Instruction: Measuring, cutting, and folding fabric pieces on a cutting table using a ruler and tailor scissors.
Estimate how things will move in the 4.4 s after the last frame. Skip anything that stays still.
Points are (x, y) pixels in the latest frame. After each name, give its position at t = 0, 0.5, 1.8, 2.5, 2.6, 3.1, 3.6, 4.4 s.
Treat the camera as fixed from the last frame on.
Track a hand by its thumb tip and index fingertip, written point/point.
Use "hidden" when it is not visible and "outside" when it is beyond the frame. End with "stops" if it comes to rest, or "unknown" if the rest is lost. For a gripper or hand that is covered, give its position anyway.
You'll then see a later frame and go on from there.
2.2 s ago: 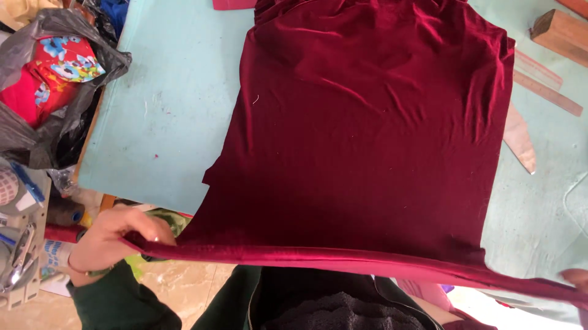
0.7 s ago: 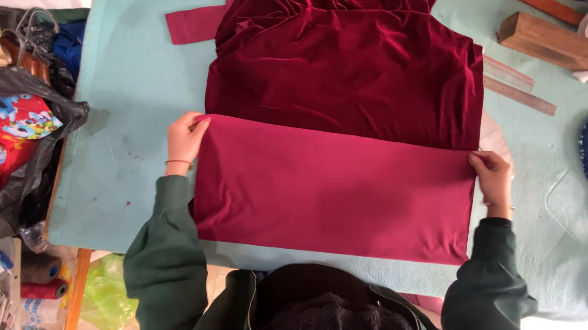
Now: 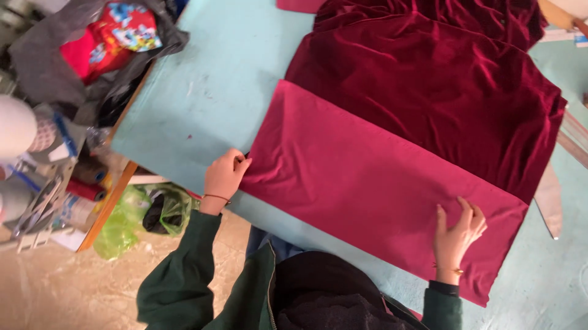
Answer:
burgundy velvet fabric: (404, 142) (405, 142) (402, 135) (402, 135) (402, 135) (398, 125) (398, 120) (393, 128)
left hand: (249, 160)/(243, 165) (249, 155)/(241, 157) (327, 179)/(318, 151) (238, 154)/(215, 135) (233, 149)/(211, 129) (279, 113)/(269, 92) (287, 96)/(279, 101) (244, 165)/(236, 159)
right hand: (439, 207)/(458, 198) (423, 215)/(442, 208) (520, 225)/(547, 222) (343, 116)/(338, 91) (314, 79)/(299, 65) (302, 60)/(298, 64) (295, 57)/(290, 52) (284, 93)/(286, 85)

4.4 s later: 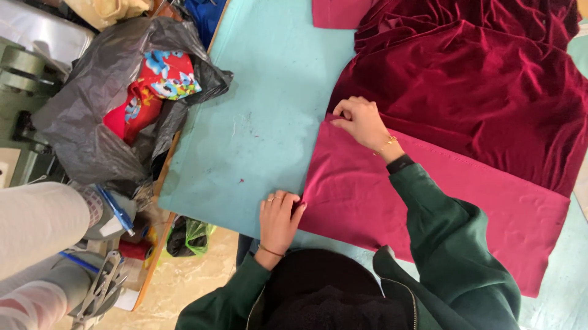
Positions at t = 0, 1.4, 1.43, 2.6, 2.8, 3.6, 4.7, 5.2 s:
left hand: (307, 207)/(297, 202) (296, 223)/(292, 221) (295, 223)/(291, 221) (288, 228)/(294, 225) (325, 228)/(332, 217) (357, 223)/(354, 195) (310, 211)/(289, 196) (309, 208)/(290, 197)
right hand: (334, 124)/(336, 116) (347, 112)/(352, 107) (343, 111)/(348, 106) (339, 134)/(346, 116) (353, 196)/(363, 171) (506, 247)/(531, 237) outside unknown

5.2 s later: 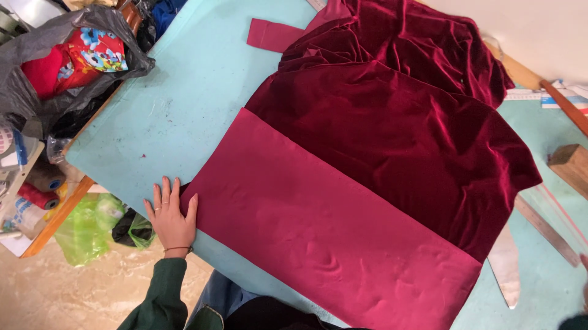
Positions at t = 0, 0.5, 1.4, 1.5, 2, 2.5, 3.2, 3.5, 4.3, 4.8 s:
long clear plastic ruler: (564, 224) outside (200, 156) (148, 148) (152, 207) (154, 211) (159, 208) (166, 204) (297, 282) (295, 275)
left hand: (196, 196)/(179, 179) (199, 194)/(180, 181) (222, 197)/(236, 204) (180, 181)/(192, 201) (155, 274)/(145, 295) (160, 271)/(151, 288) (160, 272)/(150, 287) (154, 272)/(143, 289) (274, 247)/(262, 231) (282, 248)/(277, 232)

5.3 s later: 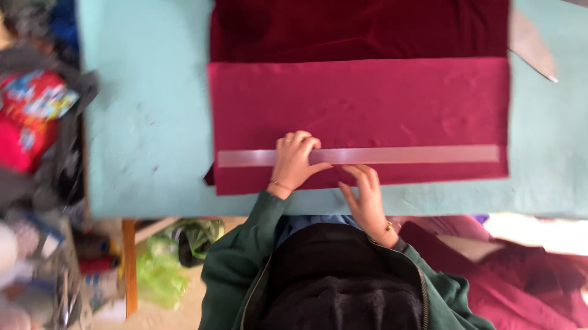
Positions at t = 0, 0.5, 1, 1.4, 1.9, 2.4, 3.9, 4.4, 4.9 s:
long clear plastic ruler: (358, 156) (352, 157) (484, 137) (425, 193) (497, 260) (578, 150) (393, 96) (263, 150) (253, 152)
left hand: (330, 166)/(316, 148) (326, 166)/(314, 158) (342, 194)/(332, 188) (214, 51)/(209, 51) (209, 45)/(206, 56) (391, 100)/(397, 68) (341, 187)/(330, 171) (270, 220)/(257, 205) (264, 213)/(250, 197)
right hand: (340, 184)/(345, 167) (346, 185)/(354, 167) (384, 181)/(376, 169) (479, 193)/(467, 182) outside/(584, 249) (574, 147)/outside (356, 164)/(344, 166) (325, 199)/(310, 184) (321, 200)/(307, 186)

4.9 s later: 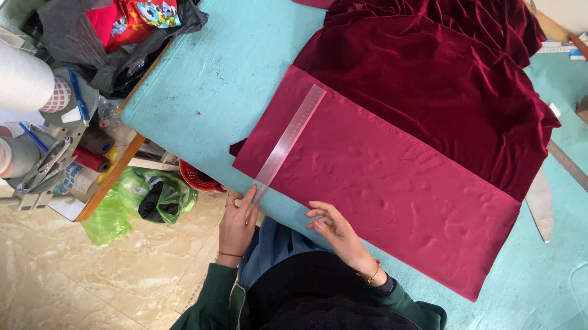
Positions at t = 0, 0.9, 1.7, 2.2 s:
right hand: (316, 223)/(310, 205) (314, 227)/(307, 209) (311, 228)/(303, 215) (310, 229)/(302, 215)

